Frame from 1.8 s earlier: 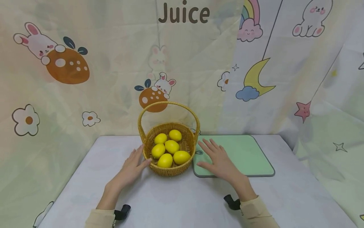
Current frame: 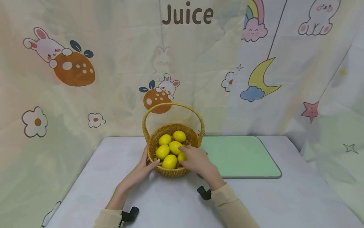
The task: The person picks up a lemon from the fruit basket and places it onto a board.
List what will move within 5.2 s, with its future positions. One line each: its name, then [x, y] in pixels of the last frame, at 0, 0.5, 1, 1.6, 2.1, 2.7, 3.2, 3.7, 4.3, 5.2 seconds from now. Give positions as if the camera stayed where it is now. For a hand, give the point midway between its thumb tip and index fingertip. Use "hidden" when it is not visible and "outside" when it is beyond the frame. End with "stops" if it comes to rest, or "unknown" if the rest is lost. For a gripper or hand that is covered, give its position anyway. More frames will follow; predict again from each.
yellow lemon: [183, 158] [181, 160] [180, 159] [180, 156] [189, 149] [202, 145] [211, 143] [209, 142] [209, 142] [210, 145]
right hand: [181, 156] [183, 161] [180, 159] [180, 157] [187, 150] [199, 146] [210, 143] [208, 142] stops

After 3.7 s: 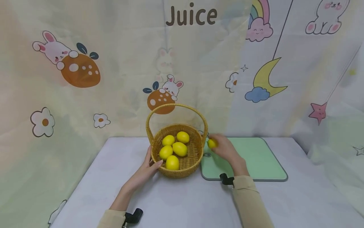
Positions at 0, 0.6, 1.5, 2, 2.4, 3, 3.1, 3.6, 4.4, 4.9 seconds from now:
right hand: [212, 143] [212, 143] [212, 142] [213, 138] [211, 136] [202, 141] [199, 142] [184, 152] [171, 163] [170, 163]

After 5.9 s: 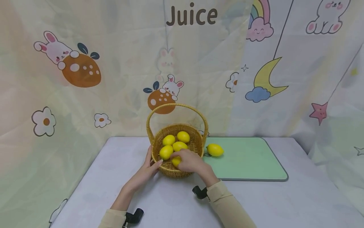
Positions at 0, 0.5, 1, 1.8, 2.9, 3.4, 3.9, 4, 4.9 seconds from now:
yellow lemon: [177, 161] [180, 157] [187, 154] [205, 152] [217, 159] [217, 159] [219, 158] stops
right hand: [177, 163] [179, 159] [185, 156] [203, 154] [219, 160] [220, 159] [221, 157] [220, 157] [210, 153]

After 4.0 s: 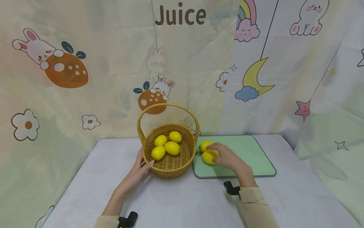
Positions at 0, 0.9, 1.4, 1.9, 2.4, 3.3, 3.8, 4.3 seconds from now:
right hand: [212, 155] [201, 152] [189, 151] [180, 151] [175, 150] [169, 149] [171, 153] [174, 151]

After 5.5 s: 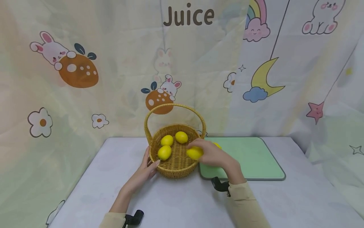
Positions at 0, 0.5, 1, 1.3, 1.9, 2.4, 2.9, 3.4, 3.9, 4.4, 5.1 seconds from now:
yellow lemon: [195, 153] [204, 158] [210, 165] [209, 168] [212, 169] [215, 169] stops
right hand: [196, 154] [206, 160] [213, 167] [212, 169] [214, 167] [217, 166] [215, 166] [209, 162] [199, 159] [185, 158] [169, 160]

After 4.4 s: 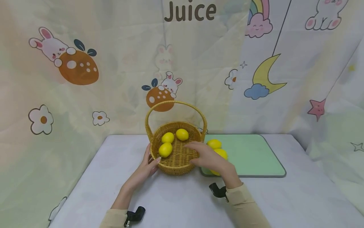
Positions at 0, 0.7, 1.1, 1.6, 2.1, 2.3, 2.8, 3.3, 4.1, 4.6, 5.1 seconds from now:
yellow lemon: [166, 149] [166, 149] [164, 150] [163, 151] [164, 155] [165, 157] [166, 158] [172, 157] [187, 151] [200, 146] [212, 142]
right hand: [187, 156] [170, 157] [166, 156] [165, 156] [166, 155] [166, 156] [167, 158] [173, 157] [188, 152] [199, 147] [212, 143]

